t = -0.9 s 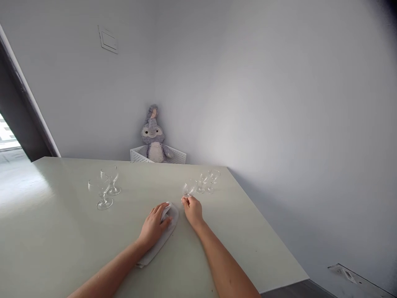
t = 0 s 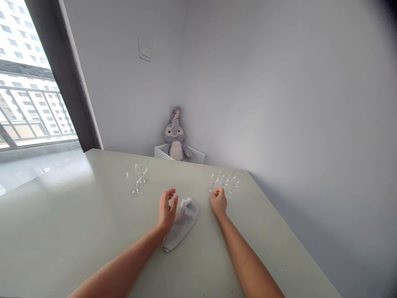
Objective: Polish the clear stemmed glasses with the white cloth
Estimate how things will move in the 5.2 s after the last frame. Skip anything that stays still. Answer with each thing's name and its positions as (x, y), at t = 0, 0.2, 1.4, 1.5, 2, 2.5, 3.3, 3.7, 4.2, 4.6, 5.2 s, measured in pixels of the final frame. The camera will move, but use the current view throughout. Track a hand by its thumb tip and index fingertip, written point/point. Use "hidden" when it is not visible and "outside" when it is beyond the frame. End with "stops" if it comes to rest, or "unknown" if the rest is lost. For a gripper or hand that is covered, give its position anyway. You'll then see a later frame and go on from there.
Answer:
white cloth: (181, 224) (181, 224) (193, 213) (185, 219) (188, 216) (189, 208) (200, 198) (181, 200) (196, 200) (186, 217) (188, 202)
clear stemmed glass: (134, 182) (134, 182) (178, 196) (176, 196) (183, 201) (183, 205) (185, 204) (179, 206) (190, 202) (184, 197) (175, 201)
left hand: (176, 197)/(175, 193) (158, 189)/(156, 187) (176, 200)/(176, 190) (176, 200)/(176, 189) (182, 203)/(188, 193) (183, 206)/(186, 199) (182, 208)/(184, 212) (184, 211)/(183, 210) (189, 209)/(190, 196) (181, 197)/(187, 193) (178, 193)/(175, 191)
right hand: (213, 192)/(214, 190) (204, 195)/(202, 197) (200, 198)/(194, 196) (189, 206)/(185, 198) (194, 200)/(191, 203) (193, 205)/(190, 207) (201, 204)/(197, 197) (184, 215)/(180, 202) (206, 194)/(197, 196) (190, 203)/(183, 207) (183, 214)/(182, 207)

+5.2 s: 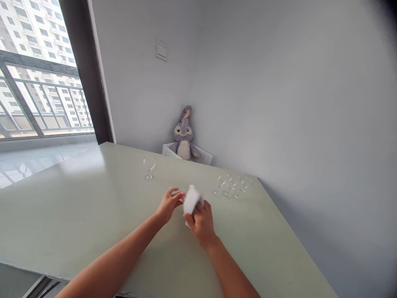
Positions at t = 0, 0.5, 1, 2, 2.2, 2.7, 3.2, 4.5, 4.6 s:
white cloth: (192, 201) (195, 210) (192, 221) (196, 222) (196, 222) (196, 222) (194, 223) (190, 216) (188, 217)
clear stemmed glass: (180, 199) (183, 198) (179, 192) (234, 191) (237, 191) (234, 194) stops
clear stemmed glass: (150, 168) (150, 168) (150, 168) (150, 168) (150, 168) (149, 169) (156, 172) (181, 197) (182, 197)
left hand: (183, 192)/(181, 190) (187, 198)/(180, 188) (185, 199)/(175, 186) (152, 178)/(137, 174) (153, 177)/(139, 171) (157, 176)/(146, 169) (161, 178)/(157, 174) (181, 200)/(186, 194) (182, 201)/(188, 195)
right hand: (186, 213)/(186, 206) (199, 200)/(193, 202) (202, 203)/(200, 201) (230, 198)/(227, 200) (232, 200)/(229, 202) (213, 208)/(211, 208) (201, 208)/(204, 212) (187, 213)/(189, 212) (189, 211)/(191, 215)

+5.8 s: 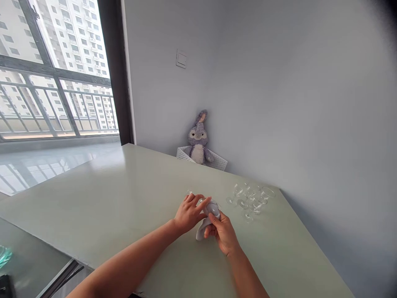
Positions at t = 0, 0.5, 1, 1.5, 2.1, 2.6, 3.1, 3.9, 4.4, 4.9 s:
white cloth: (208, 218) (212, 222) (215, 223) (216, 220) (233, 202) (212, 212) (215, 208) (212, 216) (198, 202) (188, 226)
clear stemmed glass: (200, 204) (207, 213) (209, 215) (210, 215) (202, 198) (204, 217) (208, 204) (198, 203) (182, 193) (182, 183)
left hand: (206, 212)/(210, 199) (210, 220)/(209, 209) (205, 219)/(204, 223) (204, 219)/(203, 216) (195, 200)/(197, 206) (205, 229)/(205, 227) (206, 211)/(206, 206) (203, 202)/(200, 196) (187, 187)/(190, 191) (186, 183)/(179, 178)
right hand: (211, 212)/(207, 213) (209, 221)/(208, 222) (213, 225)/(211, 224) (211, 227)/(209, 222) (237, 208)/(230, 205) (214, 212)/(210, 208) (222, 206)/(210, 201) (219, 207)/(214, 219) (206, 217)/(200, 207) (206, 219)/(201, 210)

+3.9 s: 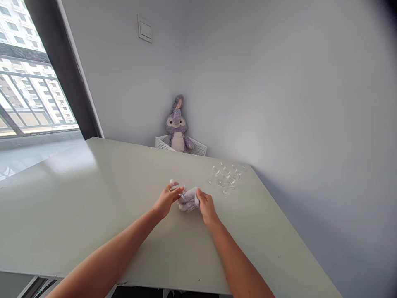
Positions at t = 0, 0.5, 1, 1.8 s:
white cloth: (189, 199) (173, 189) (164, 213) (164, 213)
clear stemmed glass: (177, 190) (161, 183) (159, 173) (187, 191)
left hand: (182, 188)/(179, 183) (165, 177)/(169, 180) (162, 173)/(155, 169) unknown
right hand: (197, 190)/(194, 201) (186, 201)/(179, 193) (186, 203)/(180, 196) (193, 196)/(192, 196)

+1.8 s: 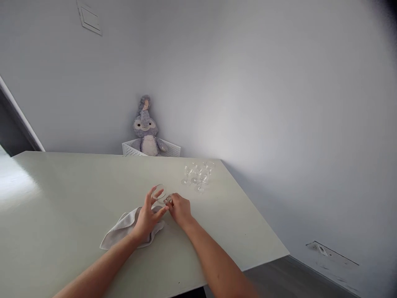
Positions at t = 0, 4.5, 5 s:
clear stemmed glass: (161, 197) hidden (191, 181)

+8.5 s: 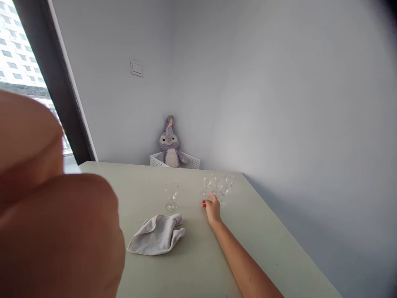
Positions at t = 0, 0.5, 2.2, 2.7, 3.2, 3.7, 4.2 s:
clear stemmed glass: (208, 186) (201, 186) (132, 187) (125, 186) stops
clear stemmed glass: (224, 191) (224, 191) (220, 195) (216, 196) (191, 199) (191, 199) (175, 194)
clear stemmed glass: (217, 185) (217, 185) (217, 185) (217, 185) (217, 185) (210, 187) (186, 187)
right hand: (207, 202)/(208, 194) (196, 195)/(199, 187) (220, 202)/(225, 196) (211, 205)/(213, 199) (206, 205)/(205, 197) (204, 192)/(207, 185) (183, 193)/(183, 187)

